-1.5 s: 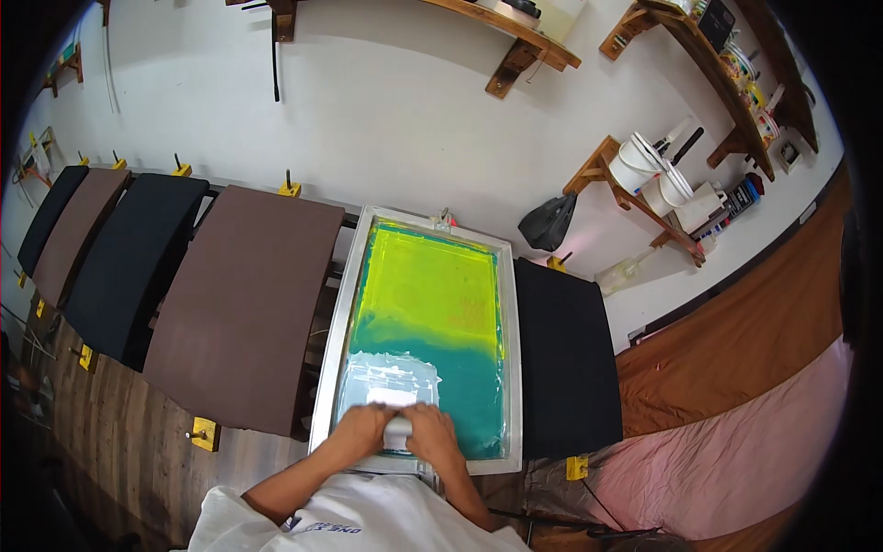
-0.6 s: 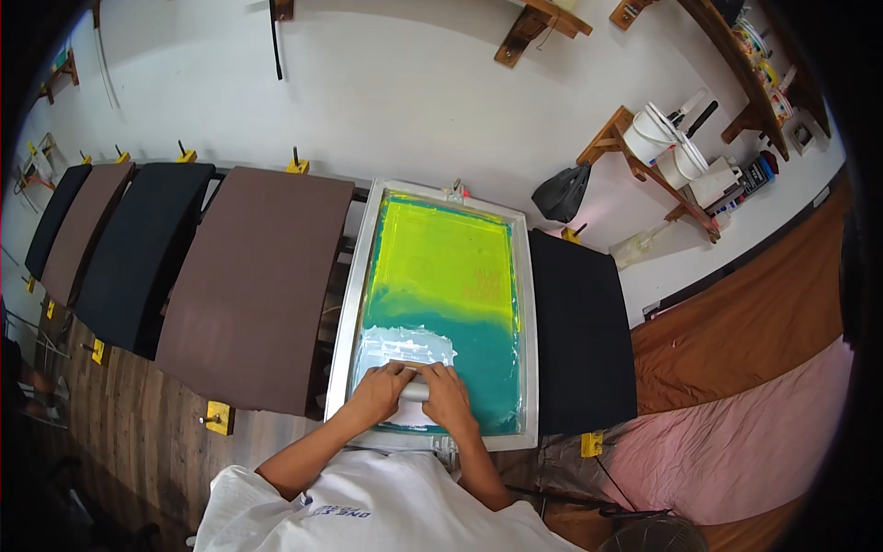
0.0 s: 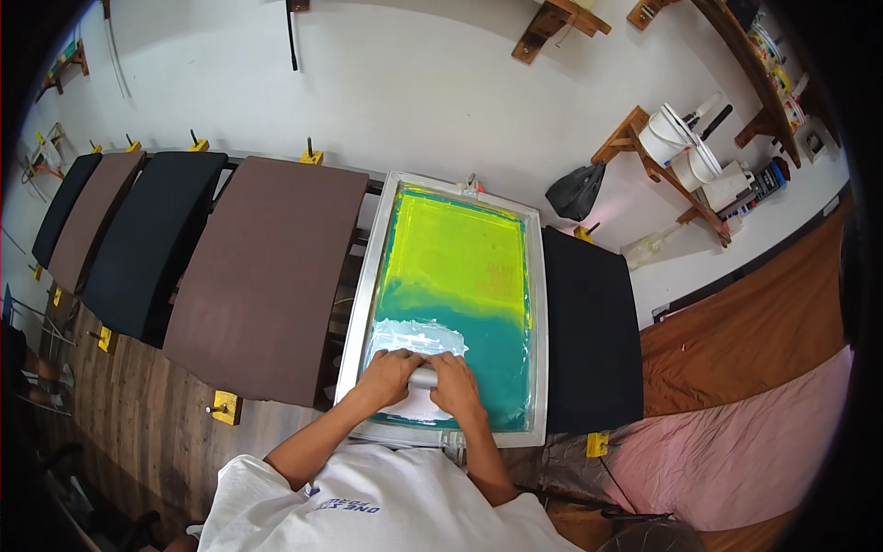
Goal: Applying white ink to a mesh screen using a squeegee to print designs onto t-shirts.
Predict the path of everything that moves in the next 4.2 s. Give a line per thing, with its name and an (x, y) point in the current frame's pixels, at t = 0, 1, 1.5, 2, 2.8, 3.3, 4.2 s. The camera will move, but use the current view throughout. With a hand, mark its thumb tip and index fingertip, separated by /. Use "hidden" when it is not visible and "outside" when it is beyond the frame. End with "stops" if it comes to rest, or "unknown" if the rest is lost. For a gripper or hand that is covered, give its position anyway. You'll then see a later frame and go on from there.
squeegee with silver handle: (424, 374) (414, 417) (415, 397) (418, 380) (410, 415) (409, 405) (411, 390)
left hand: (398, 383)/(419, 363) (394, 427)/(414, 403) (395, 414)/(415, 388) (394, 397)/(418, 371) (386, 432)/(409, 402) (380, 418)/(408, 392) (383, 412)/(408, 382)
right hand: (437, 389)/(430, 363) (432, 434)/(423, 404) (432, 421)/(424, 390) (435, 403)/(428, 376) (428, 429)/(421, 402) (424, 419)/(418, 399) (427, 411)/(420, 386)

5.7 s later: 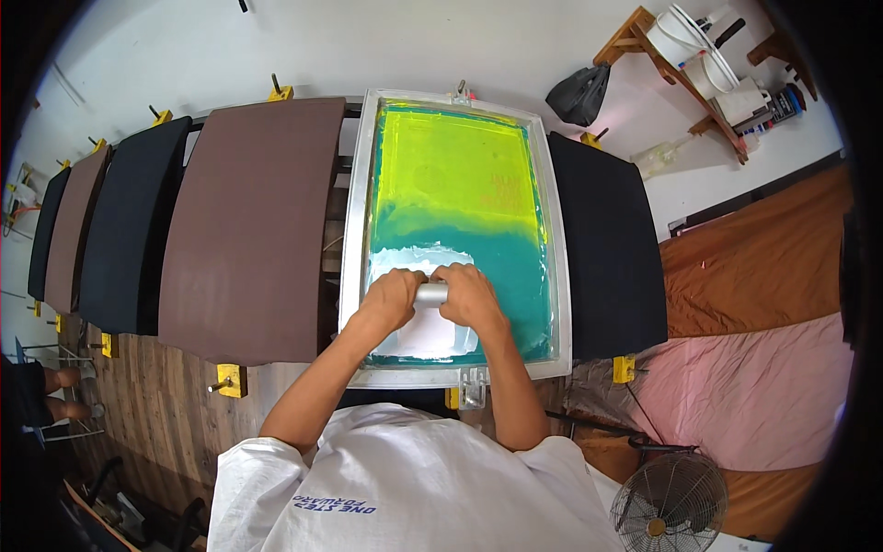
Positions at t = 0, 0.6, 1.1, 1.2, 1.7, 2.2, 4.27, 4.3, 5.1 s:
squeegee with silver handle: (432, 291) (432, 330) (432, 367) (434, 327) (433, 313) (434, 359) (429, 370) (428, 370) (439, 345)
left hand: (406, 300)/(418, 287) (402, 345)/(419, 327) (405, 373)/(424, 344) (408, 341)/(423, 323) (405, 321)/(422, 300) (402, 363)/(422, 342) (403, 380)/(420, 356) (402, 379)/(418, 356) (411, 357)/(424, 337)
right hand: (450, 302)/(437, 283) (453, 342)/(437, 326) (455, 374)/(438, 347) (455, 340)/(438, 318) (450, 323)/(438, 299) (454, 366)/(438, 343) (447, 379)/(436, 354) (448, 377)/(436, 353) (458, 353)/(440, 329)

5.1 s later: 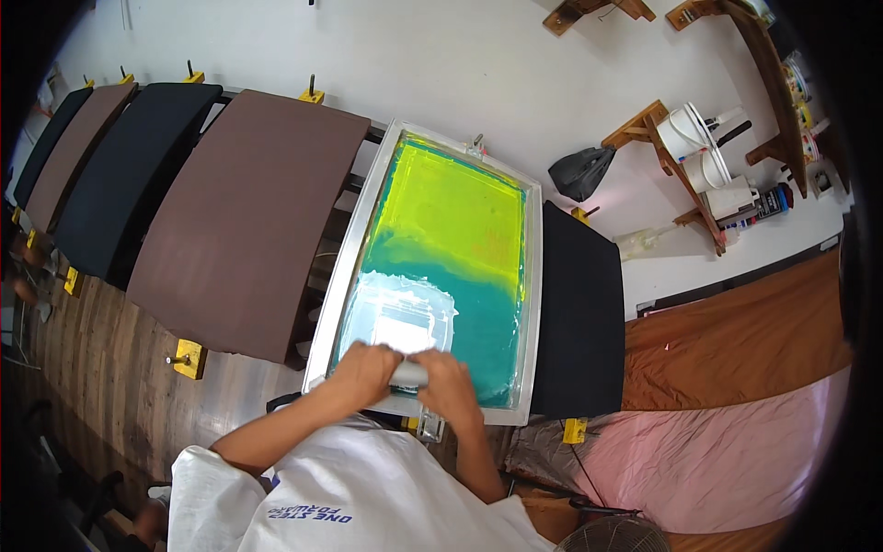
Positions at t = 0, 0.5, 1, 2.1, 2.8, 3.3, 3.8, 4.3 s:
squeegee with silver handle: (408, 373) (414, 342) (407, 386) (400, 334) (403, 329) (390, 313) (389, 376) (390, 341)
left hand: (379, 379)/(395, 362) (386, 347)/(404, 329) (375, 394)/(395, 375) (376, 340)/(398, 320) (379, 324)/(409, 314) (357, 315)/(384, 303) (362, 388)/(376, 364) (362, 351)/(396, 329)
right hand: (425, 384)/(412, 358) (430, 353)/(420, 329) (422, 399)/(412, 373) (415, 358)/(407, 325) (420, 345)/(417, 321) (408, 332)/(403, 311) (412, 379)/(396, 363) (408, 356)/(403, 336)

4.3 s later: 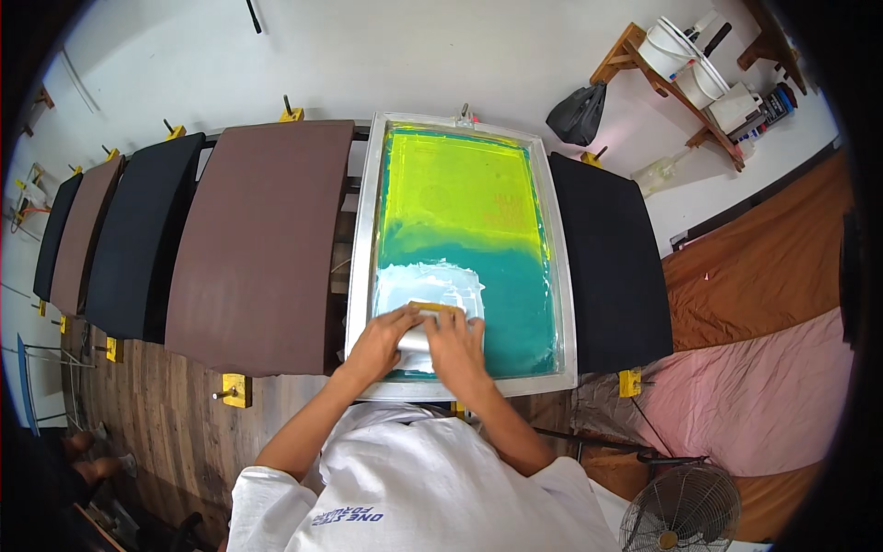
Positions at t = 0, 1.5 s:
squeegee with silver handle: (419, 330) (442, 291)
left hand: (394, 346)/(422, 317) (416, 292)/(437, 277)
right hand: (440, 342)/(431, 322) (469, 295)/(449, 280)

